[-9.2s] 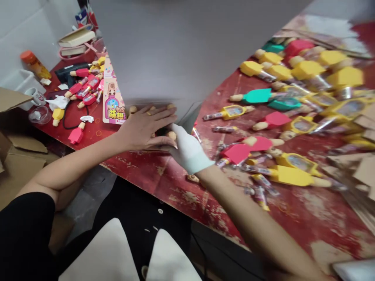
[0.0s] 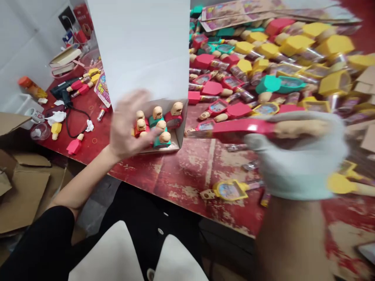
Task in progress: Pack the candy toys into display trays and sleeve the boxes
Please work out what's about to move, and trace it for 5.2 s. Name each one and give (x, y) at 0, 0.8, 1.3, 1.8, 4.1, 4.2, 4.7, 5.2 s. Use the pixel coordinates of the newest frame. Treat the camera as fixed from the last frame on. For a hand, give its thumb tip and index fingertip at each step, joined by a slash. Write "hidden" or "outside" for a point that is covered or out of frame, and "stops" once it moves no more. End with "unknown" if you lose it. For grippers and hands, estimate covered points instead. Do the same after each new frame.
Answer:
printed display box with white interior: (149, 94) (149, 94) (149, 94) (149, 94) (160, 134) (163, 130) (163, 124) (155, 117)
red candy toy: (246, 129) hidden hidden (178, 127) hidden hidden hidden hidden
left hand: (151, 127)/(142, 93) (174, 134)/(189, 117) (186, 153)/(202, 137) (189, 171)/(189, 156) (151, 162)/(152, 155) (151, 162)/(152, 155) (141, 160)/(151, 153) (133, 152)/(138, 142)
right hand: (241, 134)/(261, 133) (236, 118)/(238, 111) unknown

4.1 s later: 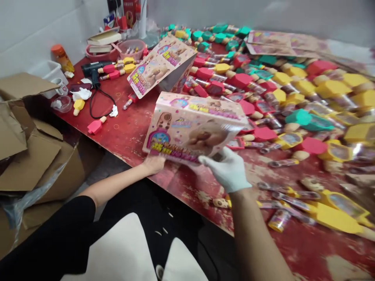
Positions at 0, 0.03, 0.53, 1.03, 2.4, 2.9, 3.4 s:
printed display box with white interior: (193, 131) (197, 128) (198, 122) (191, 114) hidden hidden (192, 112)
left hand: (168, 158)/(170, 152) (168, 158)/(170, 152) (160, 153)/(171, 149) (154, 144)/(162, 135) unknown
right hand: (196, 155)/(205, 153) (198, 152)/(207, 151) (201, 141)/(215, 151) (207, 140)/(208, 144) unknown

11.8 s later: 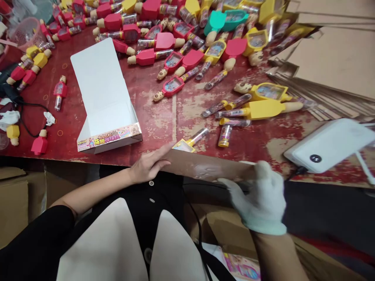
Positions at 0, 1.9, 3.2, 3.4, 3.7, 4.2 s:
printed display box with white interior: (105, 101) (105, 101) (120, 120) (121, 118) (131, 84) (137, 85)
brown cardboard insert: (208, 167) (131, 125) (146, 120) (149, 112) (141, 122) (140, 135)
left hand: (169, 167)/(175, 150) (73, 128)/(74, 119) (109, 168)/(109, 166) (107, 165)/(110, 163) (111, 168)/(115, 164) (103, 149)/(103, 138)
right hand: (219, 179)/(244, 159) (125, 132)/(149, 103) (154, 143)/(169, 129) (158, 141)/(173, 125) (151, 143)/(160, 125) (153, 137)/(154, 125)

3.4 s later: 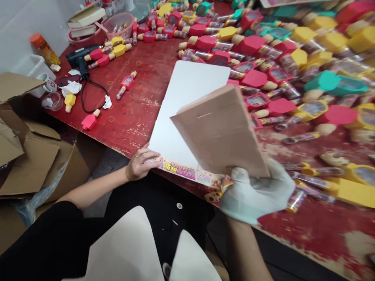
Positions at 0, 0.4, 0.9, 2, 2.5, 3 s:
printed display box with white interior: (183, 125) (213, 97) (228, 100) (223, 101) (194, 100) hidden
brown cardboard insert: (221, 133) (208, 139) (197, 150) (199, 147) (189, 136) (189, 136)
yellow candy toy: (226, 186) (226, 186) (226, 186) (226, 186) (226, 186) (243, 170)
left hand: (154, 164)/(161, 164) (152, 168)/(156, 166) (164, 149)/(169, 138) (163, 125)/(167, 113) (156, 111)/(153, 105) unknown
right hand: (236, 169)/(269, 161) (226, 166)/(260, 155) (223, 160)/(226, 149) (161, 162)/(163, 144) (268, 51)/(261, 44) (237, 173)/(240, 160)

